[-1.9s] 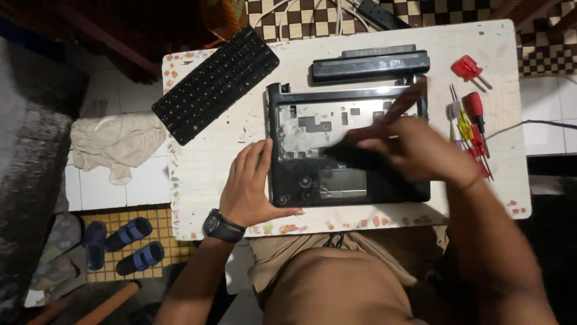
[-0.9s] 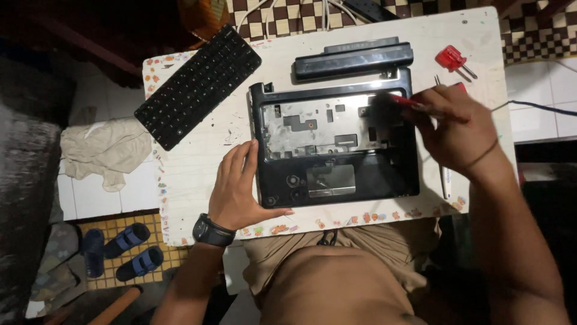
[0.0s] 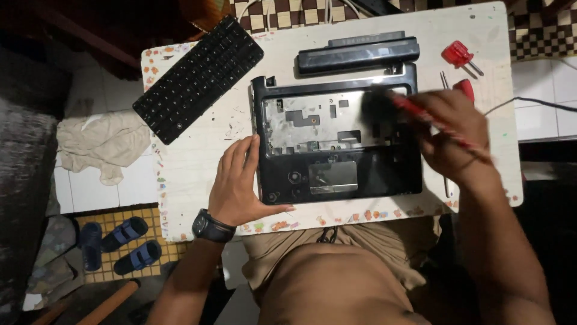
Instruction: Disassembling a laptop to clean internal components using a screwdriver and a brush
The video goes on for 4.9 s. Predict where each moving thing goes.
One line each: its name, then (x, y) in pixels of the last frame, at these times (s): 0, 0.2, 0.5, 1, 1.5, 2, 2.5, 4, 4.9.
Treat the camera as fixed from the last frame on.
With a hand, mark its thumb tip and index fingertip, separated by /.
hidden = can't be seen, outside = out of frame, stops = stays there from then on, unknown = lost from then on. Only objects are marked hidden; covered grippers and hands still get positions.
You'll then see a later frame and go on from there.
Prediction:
red-handled paintbrush with black bristles: (417, 114) (397, 154) (378, 148) (337, 157) (303, 111) (281, 99) (285, 153) (412, 85) (419, 132)
right hand: (408, 127)/(409, 122) (387, 159)/(377, 157) (370, 154)/(373, 155) (343, 156)/(342, 155) (311, 127)/(311, 116) (285, 115)/(296, 114) (288, 160)/(292, 154) (388, 107)/(401, 115) (420, 141)/(414, 127)

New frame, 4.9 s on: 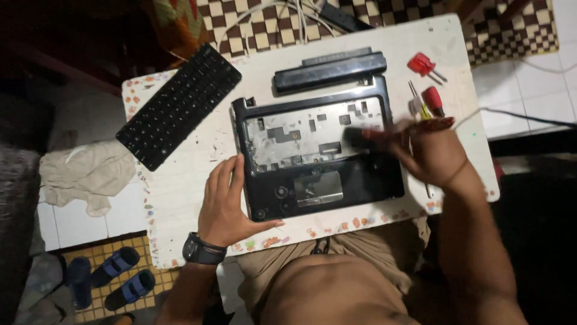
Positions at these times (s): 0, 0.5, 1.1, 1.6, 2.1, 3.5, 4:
red-handled paintbrush with black bristles: (393, 134) (408, 123) (386, 135) (325, 152) (298, 138) (251, 116) (232, 150)
right hand: (395, 142)/(388, 129) (402, 141)/(399, 136) (368, 143)/(363, 143) (341, 156)/(341, 157) (301, 157)/(299, 143) (242, 131)/(250, 135) (250, 147)/(243, 145)

